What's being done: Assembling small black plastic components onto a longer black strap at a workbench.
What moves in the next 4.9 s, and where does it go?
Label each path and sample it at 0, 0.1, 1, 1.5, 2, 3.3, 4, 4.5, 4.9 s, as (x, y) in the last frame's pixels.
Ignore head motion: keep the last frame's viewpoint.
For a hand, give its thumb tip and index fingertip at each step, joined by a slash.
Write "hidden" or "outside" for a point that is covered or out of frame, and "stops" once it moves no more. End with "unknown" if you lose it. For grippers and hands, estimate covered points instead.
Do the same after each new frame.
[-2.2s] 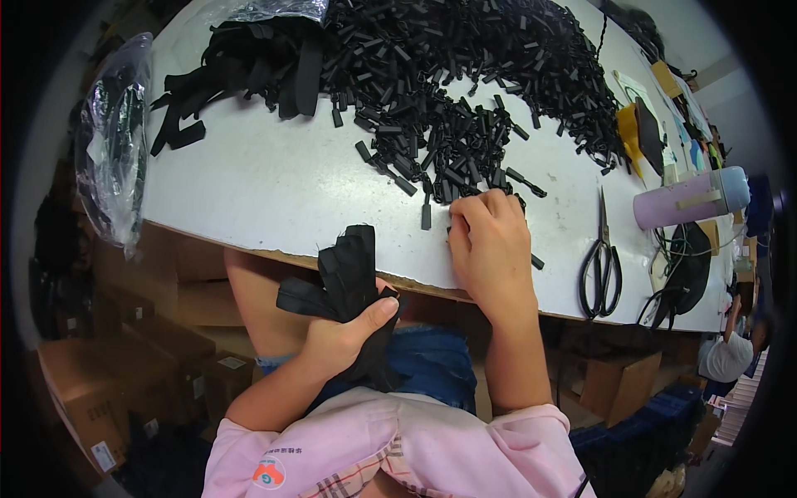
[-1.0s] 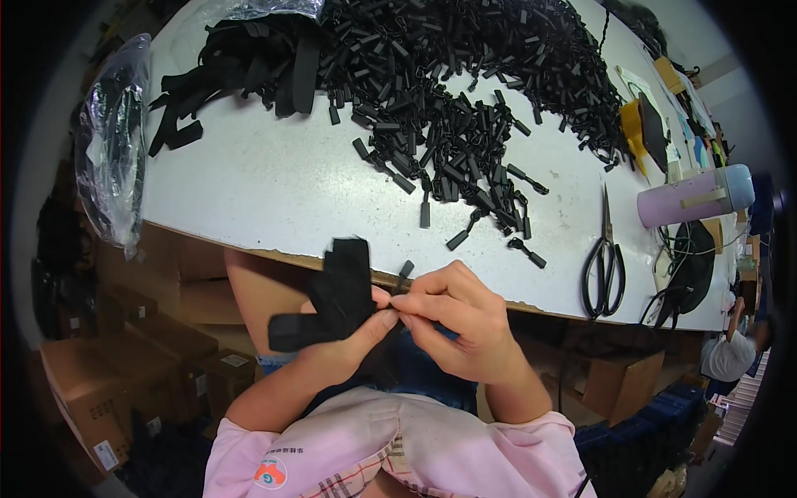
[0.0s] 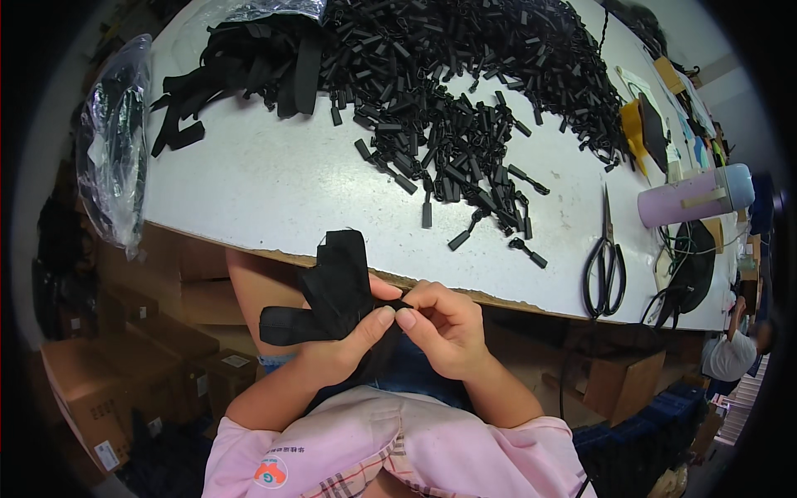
bundle of black zipper straps: (339, 299) (341, 304) (303, 265) (349, 283) (338, 290) (358, 285) (372, 296) (343, 288) (345, 296)
black zipper slider with pull tab: (528, 253) (528, 253) (528, 253) (528, 253) (528, 253) hidden (425, 278) (411, 292) (410, 288)
left hand: (390, 312)/(390, 292) (392, 315)/(391, 297) (330, 255)/(344, 248) (382, 316)/(387, 301) (390, 335)/(382, 308) (403, 313)/(398, 297) (408, 325)/(409, 303) (393, 322)/(397, 300) (394, 320)/(403, 294)
right hand: (403, 316)/(403, 315) (406, 316)/(405, 317) (356, 361)/(362, 309) (390, 337)/(398, 312) (410, 329)/(415, 323) (510, 259)/(515, 245) (432, 315)/(423, 306) (414, 323)/(415, 317) (407, 320)/(408, 312)

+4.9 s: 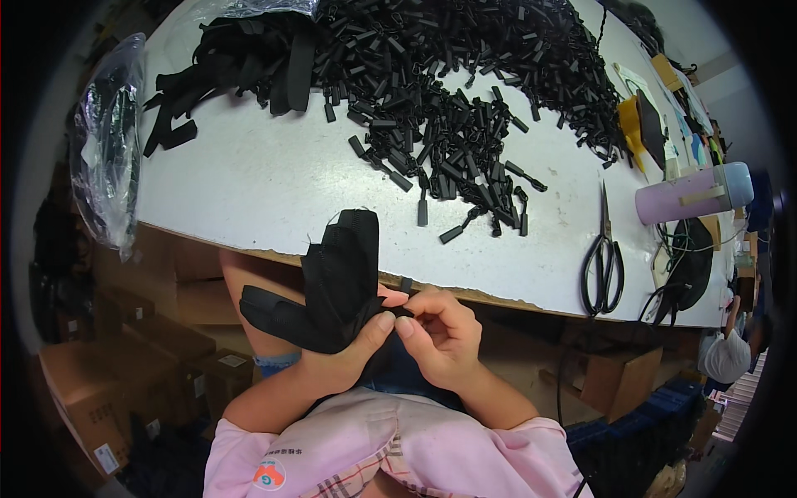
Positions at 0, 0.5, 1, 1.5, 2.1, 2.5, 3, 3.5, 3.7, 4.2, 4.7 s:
bundle of black zipper straps: (339, 296) (335, 290) (355, 295) (348, 380) (354, 286) (375, 303) (336, 284) (340, 290) (346, 297) (315, 283) (330, 298)
black zipper slider with pull tab: hidden hidden hidden hidden (446, 280) (424, 281) (403, 283) (403, 285) hidden hidden hidden
left hand: (389, 320)/(398, 294) (381, 315)/(384, 307) (383, 329)/(382, 296) (391, 353)/(393, 337) (399, 312)/(399, 297) (404, 319)/(406, 307) (390, 318)/(387, 288) (395, 325)/(398, 296) (398, 324)/(399, 299) (368, 302)/(370, 289) (373, 322)/(370, 302)
right hand: (402, 320)/(403, 311) (391, 326)/(397, 316) (384, 318)/(394, 301) (404, 333)/(405, 332) (451, 293)/(452, 284) (427, 315)/(421, 306) (407, 319)/(410, 307) (409, 318)/(409, 315) (406, 323)/(408, 321) (374, 350)/(378, 335) (401, 324)/(402, 312)

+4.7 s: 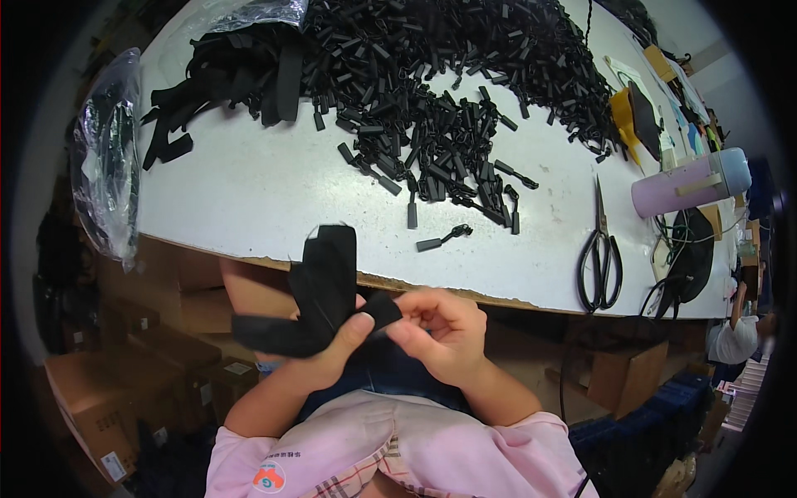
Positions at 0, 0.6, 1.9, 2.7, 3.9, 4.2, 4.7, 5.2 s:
bundle of black zipper straps: (324, 301) (345, 352) (331, 297) (341, 296) (344, 304) (333, 306) (335, 288) (332, 293)
black zipper slider with pull tab: (443, 239) (443, 239) (391, 273) (387, 277) hidden hidden hidden hidden
left hand: (367, 324)/(363, 304) (395, 335)/(392, 327) (385, 312)/(383, 289) (382, 316)/(392, 294) (384, 327)/(385, 313) (384, 335)/(383, 320) (364, 305)/(365, 298) (370, 333)/(365, 310)
right hand: (393, 326)/(394, 313) (405, 325)/(406, 320) (399, 311)/(403, 301) (400, 321)/(394, 316) (400, 326)/(403, 318) (399, 332)/(404, 320) (372, 339)/(375, 308) (392, 320)/(395, 308)

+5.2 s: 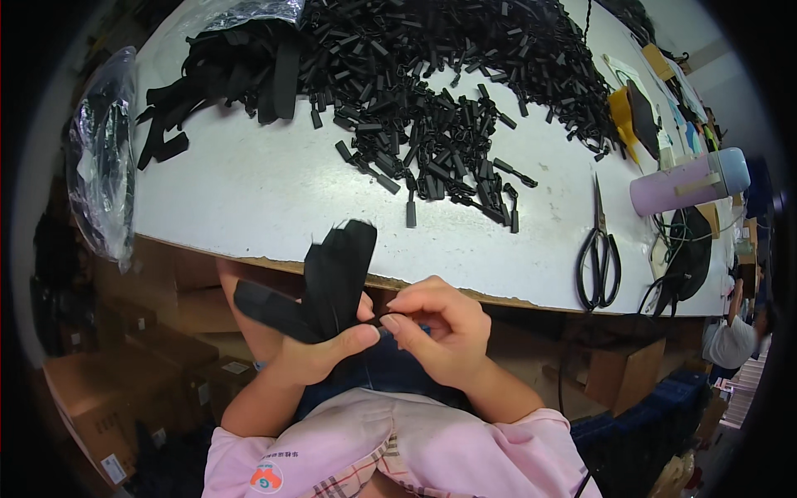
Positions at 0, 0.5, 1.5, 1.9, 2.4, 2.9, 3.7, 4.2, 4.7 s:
bundle of black zipper straps: (331, 294) (343, 350) (340, 286) (352, 292) (343, 287) (319, 287) (333, 294) (324, 283) (335, 279)
left hand: (370, 334)/(365, 310) (378, 330)/(372, 313) (388, 307)/(386, 294) (388, 313)/(391, 303) (385, 310)/(388, 299) (376, 311)/(376, 288) (379, 313)/(384, 289) (368, 311)/(375, 299) (361, 293)/(367, 289)
right hand: (392, 321)/(395, 308) (391, 328)/(386, 323) (419, 293)/(417, 280) (407, 304)/(405, 293) (405, 304)/(399, 295) (396, 309)/(400, 296) (393, 316)/(393, 310) (390, 320)/(395, 313) (371, 358)/(377, 342)

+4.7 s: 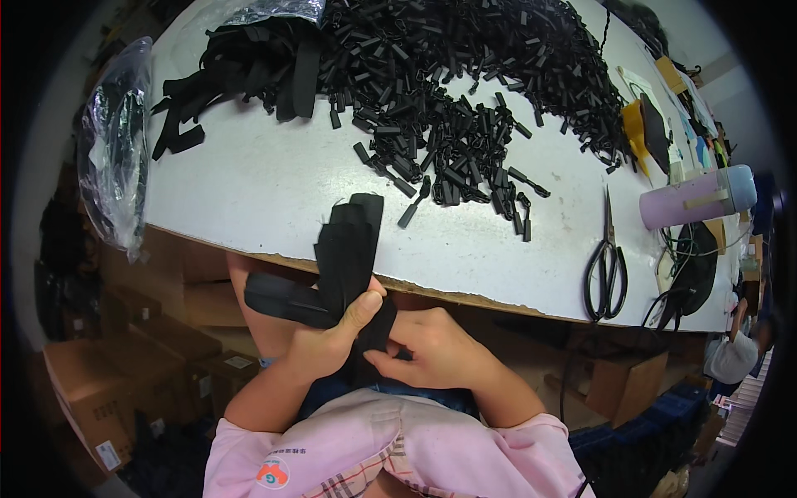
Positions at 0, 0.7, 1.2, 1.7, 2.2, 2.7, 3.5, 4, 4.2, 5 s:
bundle of black zipper straps: (345, 280) (340, 292) (331, 280) (356, 295) (340, 295) (343, 293) (344, 293) (328, 279) (364, 286) (341, 337)
left hand: (371, 295)/(376, 291) (388, 321)/(386, 311) (369, 302)/(372, 297) (397, 309)/(400, 300) (387, 313)/(387, 289) (389, 319)/(397, 298) (380, 317)/(391, 304) (361, 296)/(363, 289) (371, 317)/(381, 294) (391, 326)/(387, 315)
right hand: (377, 359)/(383, 344) (397, 319)/(397, 316) (471, 230)/(475, 210) (422, 311)/(421, 296) (411, 314)/(412, 304) (404, 320)/(406, 314) (397, 326)/(399, 319) (366, 359)/(379, 346) (380, 314)/(366, 297) (396, 320)/(393, 321)

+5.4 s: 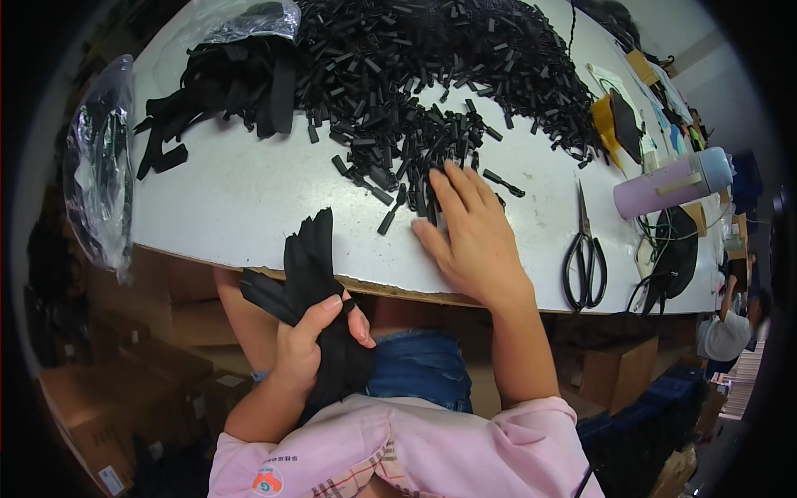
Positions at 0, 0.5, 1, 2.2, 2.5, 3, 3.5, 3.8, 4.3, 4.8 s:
bundle of black zipper straps: (311, 280) (331, 288) (332, 290) (343, 279) (351, 270) (342, 272) (344, 289) (337, 291) (322, 298) (326, 297)
black zipper slider with pull tab: hidden hidden hidden (447, 235) (386, 249) (389, 254) (381, 269) (383, 269) (386, 292) hidden
left hand: (333, 300)/(351, 299) (360, 307)/(362, 308) (370, 310)/(373, 296) (383, 304)/(378, 287) (392, 290)/(391, 275) (382, 288)/(380, 274) (382, 304)/(384, 293) (378, 308)/(381, 297) (371, 315)/(370, 291) (378, 326)/(373, 305)
right hand: (429, 224)/(445, 175) (462, 261)/(468, 248) (436, 237)/(441, 233) (451, 246)/(448, 236) (410, 270)/(406, 258) (406, 281)/(402, 266) (402, 301)/(389, 285) (398, 314)/(375, 288) (389, 313)/(391, 301) (391, 321)/(393, 316)

